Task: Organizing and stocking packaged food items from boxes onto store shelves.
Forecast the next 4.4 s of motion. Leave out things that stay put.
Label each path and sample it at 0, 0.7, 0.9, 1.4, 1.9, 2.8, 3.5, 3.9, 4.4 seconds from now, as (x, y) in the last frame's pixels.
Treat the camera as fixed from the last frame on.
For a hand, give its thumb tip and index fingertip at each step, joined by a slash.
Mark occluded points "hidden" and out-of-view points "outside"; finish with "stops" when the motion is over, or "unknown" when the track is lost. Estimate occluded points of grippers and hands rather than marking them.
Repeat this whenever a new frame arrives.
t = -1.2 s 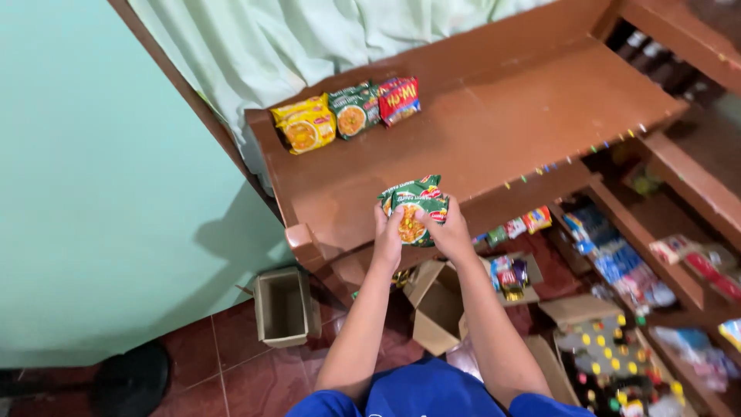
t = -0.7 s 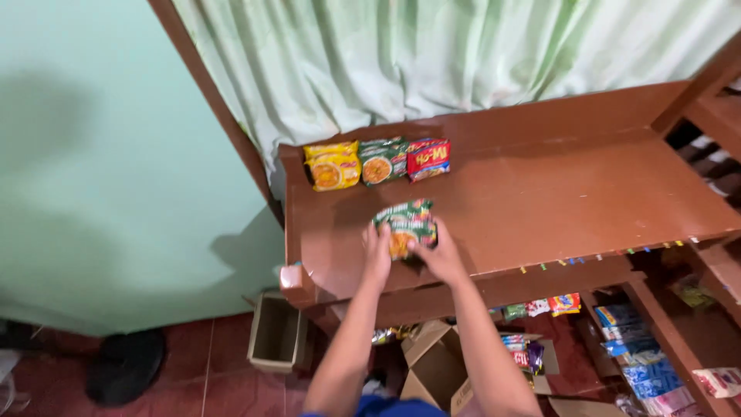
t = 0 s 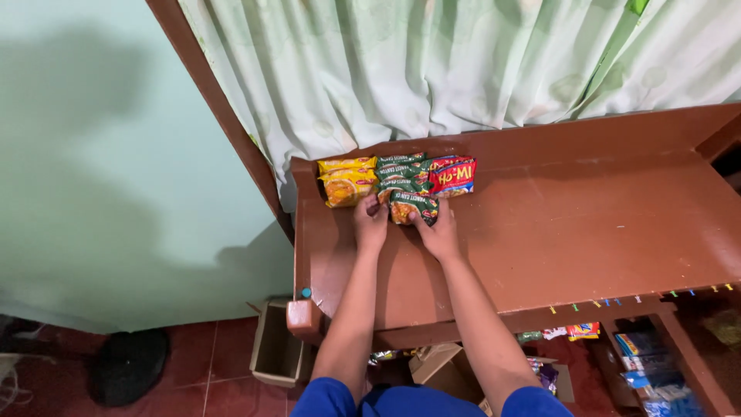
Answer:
left hand: (384, 205)/(376, 195) (385, 209)/(382, 204) (384, 206)/(376, 199) (395, 205)/(387, 199) (394, 204)/(387, 199) (392, 211)/(386, 207) (403, 208)/(391, 200) stops
right hand: (412, 214)/(430, 197) (427, 225)/(434, 209) (432, 217)/(438, 200) (428, 207)/(448, 192) (428, 205)/(443, 195) (430, 211)/(440, 199) (430, 209)/(439, 195) stops

